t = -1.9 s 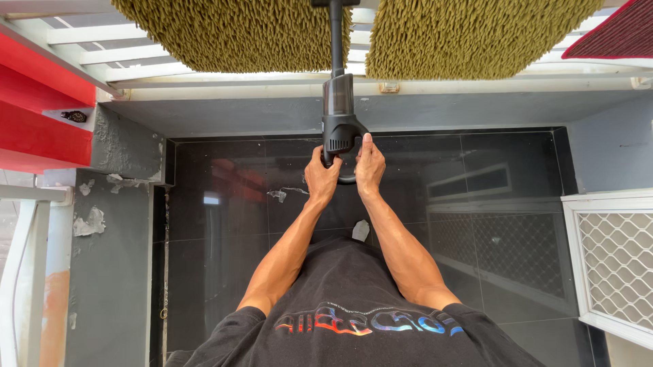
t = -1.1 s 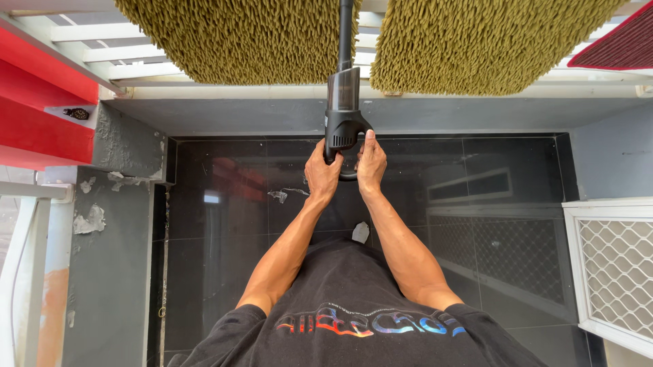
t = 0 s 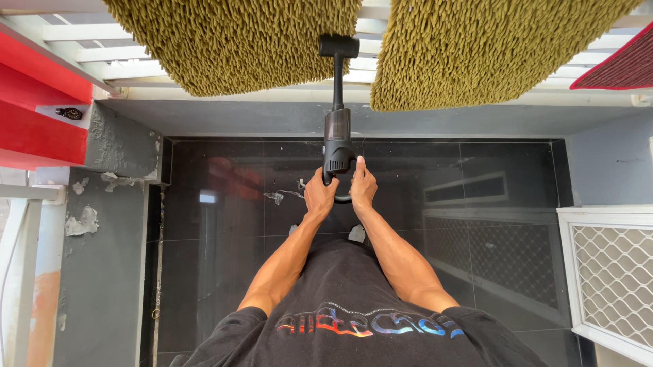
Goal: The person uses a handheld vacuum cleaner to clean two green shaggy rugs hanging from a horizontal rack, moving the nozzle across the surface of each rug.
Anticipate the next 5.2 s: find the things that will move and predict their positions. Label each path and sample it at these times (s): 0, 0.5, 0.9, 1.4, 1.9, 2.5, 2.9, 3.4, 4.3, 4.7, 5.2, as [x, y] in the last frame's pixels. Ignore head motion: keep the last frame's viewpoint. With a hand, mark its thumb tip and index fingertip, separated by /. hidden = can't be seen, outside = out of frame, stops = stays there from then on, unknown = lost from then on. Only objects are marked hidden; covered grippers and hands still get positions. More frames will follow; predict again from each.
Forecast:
black handheld vacuum cleaner: [338, 137] [336, 144] [337, 143] [339, 140] [346, 119] [350, 113] [351, 89] [357, 36] [353, 73] [347, 96] [353, 74]
left hand: [335, 177]/[327, 168] [336, 182]/[328, 183] [336, 182]/[328, 182] [338, 180]/[331, 175] [345, 163]/[336, 150] [345, 160]/[336, 144] [348, 142]/[334, 123] [348, 103]/[347, 80] [347, 130]/[338, 112] [349, 152]/[348, 144] [351, 136]/[348, 131]
right hand: [362, 157]/[354, 181] [360, 162]/[352, 184] [359, 161]/[352, 183] [364, 160]/[355, 182] [376, 143]/[366, 166] [380, 140]/[368, 162] [388, 121]/[372, 141] [404, 70]/[387, 89] [393, 110]/[377, 123] [384, 128]/[370, 143] [393, 110]/[376, 126]

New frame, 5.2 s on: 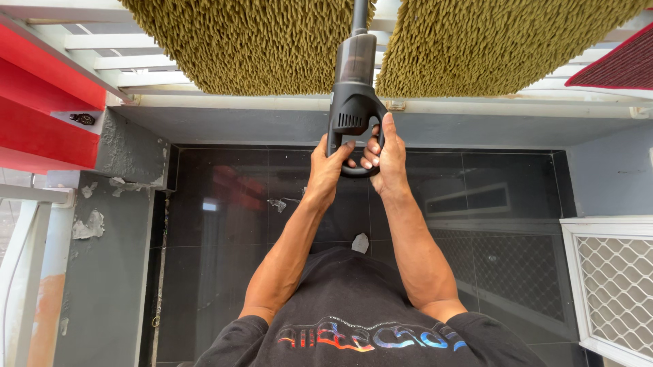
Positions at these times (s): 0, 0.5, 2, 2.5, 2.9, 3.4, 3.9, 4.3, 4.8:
black handheld vacuum cleaner: [354, 83] [353, 42] [342, 120] [337, 130] [334, 135] [333, 143] [334, 145] [338, 145] [329, 146]
left hand: [352, 142]/[350, 137] [343, 99]/[343, 91] [339, 162]/[338, 161] [334, 172]/[334, 169] [333, 177]/[333, 175] [335, 184]/[332, 184] [338, 185]/[335, 185] [339, 183]/[337, 184] [334, 184]/[332, 185]
right hand: [394, 116]/[376, 132] [395, 74]/[381, 81] [367, 143]/[358, 162] [360, 151]/[351, 169] [357, 154]/[350, 175] [355, 161]/[349, 181] [356, 161]/[351, 182] [360, 160]/[355, 181] [353, 161]/[350, 182]

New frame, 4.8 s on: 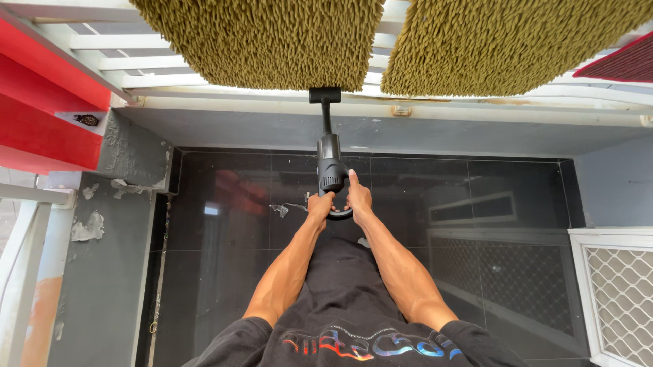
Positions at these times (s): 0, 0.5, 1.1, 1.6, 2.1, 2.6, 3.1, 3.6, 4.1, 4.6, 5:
black handheld vacuum cleaner: [329, 156] [322, 141] [321, 116] [318, 132] [313, 142] [310, 152] [312, 153] [313, 143] [317, 129] [321, 112] [322, 83]
left hand: [333, 195]/[330, 196] [323, 183]/[323, 185] [319, 159]/[319, 161] [316, 172]/[316, 176] [313, 181]/[312, 185] [311, 191]/[310, 194] [312, 193]/[311, 194] [313, 184]/[312, 188] [316, 171]/[314, 175] [321, 157]/[320, 158] [323, 134]/[322, 138]
right hand: [352, 172]/[349, 193] [348, 161]/[343, 185] [351, 141]/[344, 168] [346, 154]/[340, 180] [338, 162]/[333, 186] [334, 171]/[328, 193] [335, 171]/[328, 192] [339, 163]/[334, 188] [346, 152]/[341, 177] [354, 137]/[347, 165] [358, 112]/[347, 137]

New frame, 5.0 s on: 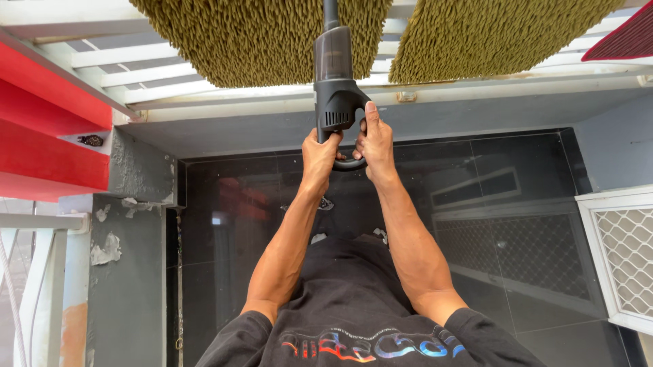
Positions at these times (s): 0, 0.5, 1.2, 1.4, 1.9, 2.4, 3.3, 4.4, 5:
black handheld vacuum cleaner: [335, 80] [341, 31] [334, 99] [327, 115] [324, 129] [323, 138] [320, 138] [318, 112] [316, 125]
left hand: [340, 130]/[338, 134] [337, 89]/[345, 90] [336, 153]/[332, 152] [330, 162]/[330, 157] [320, 172]/[317, 161] [327, 179]/[326, 173] [324, 177]/[323, 178] [320, 154]/[320, 154] [317, 164]/[317, 167]
right hand: [374, 104]/[363, 130] [392, 56]/[377, 72] [377, 126]/[360, 142] [366, 134]/[348, 158] [358, 142]/[351, 170] [353, 150]/[350, 175] [340, 151]/[338, 171] [344, 130]/[336, 148] [338, 143]/[335, 164]

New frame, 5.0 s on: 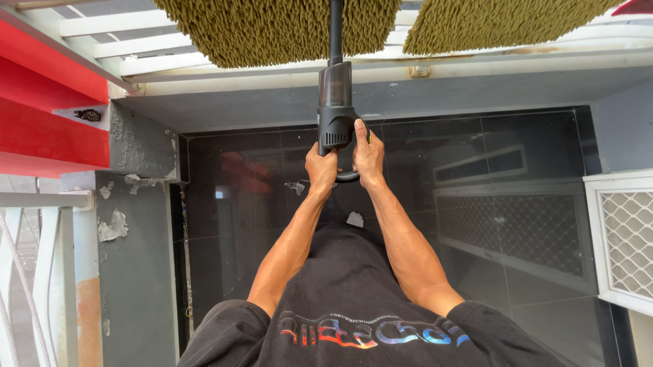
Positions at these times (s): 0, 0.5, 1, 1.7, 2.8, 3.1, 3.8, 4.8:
black handheld vacuum cleaner: [336, 104] [335, 115] [331, 123] [331, 121] [332, 76] [332, 91] [328, 115] [329, 121]
left hand: [336, 145]/[335, 148] [337, 154]/[336, 155] [334, 161]/[333, 165] [332, 160]/[332, 162] [334, 123]/[333, 123] [335, 134]/[335, 136] [331, 154]/[331, 156] [332, 162]/[329, 164]
right hand: [360, 122]/[354, 145] [358, 131]/[349, 148] [351, 136]/[349, 157] [352, 136]/[347, 154] [361, 94]/[351, 114] [358, 110]/[352, 133] [349, 130]/[344, 151] [348, 134]/[347, 155]

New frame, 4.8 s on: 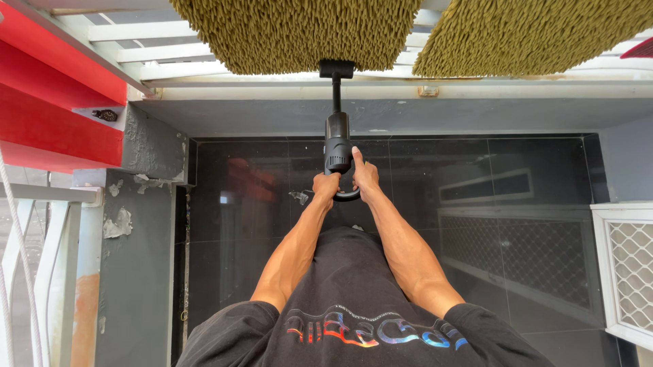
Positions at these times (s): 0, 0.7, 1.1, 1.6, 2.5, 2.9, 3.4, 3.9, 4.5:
black handheld vacuum cleaner: [338, 136] [340, 121] [344, 108] [339, 74] [340, 120] [337, 131] [339, 135] [338, 140] [339, 124]
left hand: [338, 175]/[335, 177] [340, 164]/[340, 165] [342, 152]/[343, 152] [340, 123]/[341, 124] [337, 159]/[338, 158] [337, 171]/[336, 170] [338, 175]/[335, 174] [339, 179]/[336, 181] [338, 166]/[339, 167]
right hand: [356, 149]/[353, 169] [361, 138]/[356, 159] [368, 128]/[359, 147] [367, 95]/[360, 116] [358, 137]/[353, 157] [355, 147]/[349, 165] [356, 150]/[350, 167] [355, 152]/[353, 173] [359, 141]/[353, 160]

